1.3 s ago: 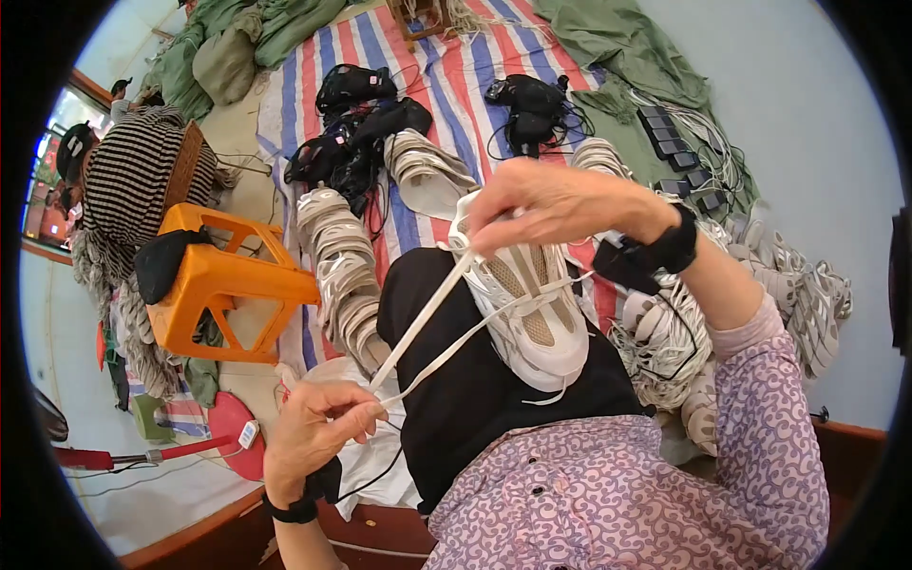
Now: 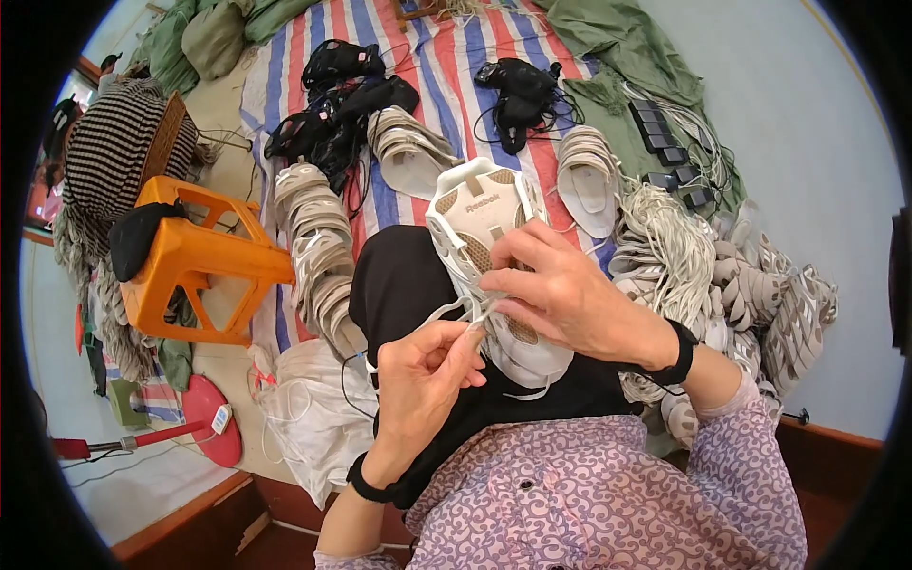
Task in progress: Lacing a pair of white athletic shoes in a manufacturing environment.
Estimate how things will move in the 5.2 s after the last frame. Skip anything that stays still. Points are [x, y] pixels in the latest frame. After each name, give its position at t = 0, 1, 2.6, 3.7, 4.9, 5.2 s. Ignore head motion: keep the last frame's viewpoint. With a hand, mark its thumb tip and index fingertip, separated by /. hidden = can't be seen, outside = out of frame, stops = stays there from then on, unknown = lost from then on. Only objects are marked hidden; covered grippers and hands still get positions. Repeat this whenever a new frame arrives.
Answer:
white and tan Reebok shoe upper: [492, 264] [494, 268] [479, 234] [491, 230] [496, 264] [495, 265]
white flat shoelace: [467, 312] [483, 319] [469, 321] [484, 308] [540, 249] [511, 282]
left hand: [474, 335]/[484, 329] [477, 314]/[489, 335] [479, 335]/[459, 311] [475, 314]/[469, 301] [460, 356]/[461, 324] [486, 342]/[483, 316]
right hand: [502, 309]/[498, 291] [513, 323]/[517, 310] [486, 315]/[490, 307] [498, 297]/[498, 283] [620, 123]/[616, 117] [547, 249]/[534, 233]

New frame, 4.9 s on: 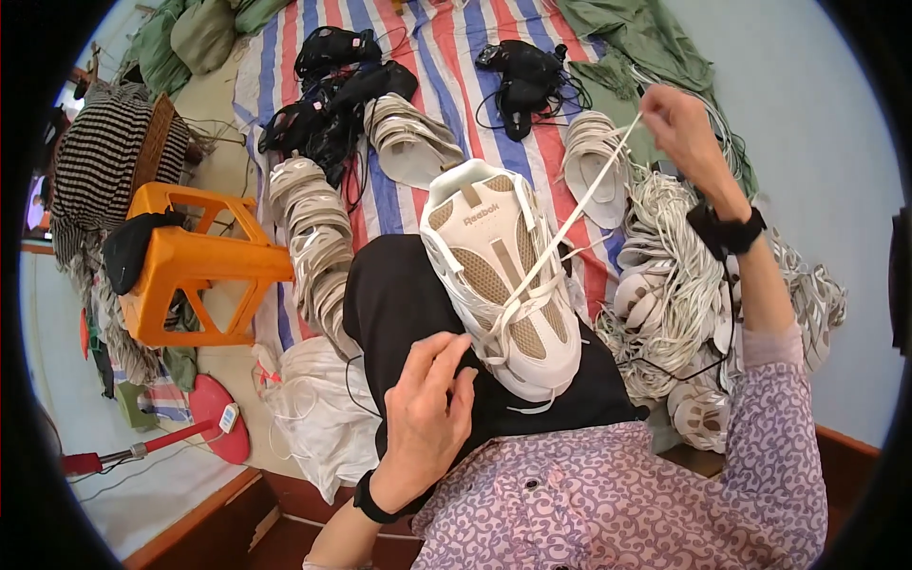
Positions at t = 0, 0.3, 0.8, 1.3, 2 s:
white flat shoelace: [549, 254] [518, 298] [505, 315] [506, 320] [512, 308]
left hand: [464, 372]/[464, 340] [492, 358]/[488, 333] [491, 352]/[488, 349] [496, 374]/[495, 342] [489, 353]/[501, 360]
right hand: [637, 118]/[633, 111] [557, 262]/[543, 245] [546, 283]/[541, 271] [554, 297]/[535, 276] [538, 247]/[539, 241]

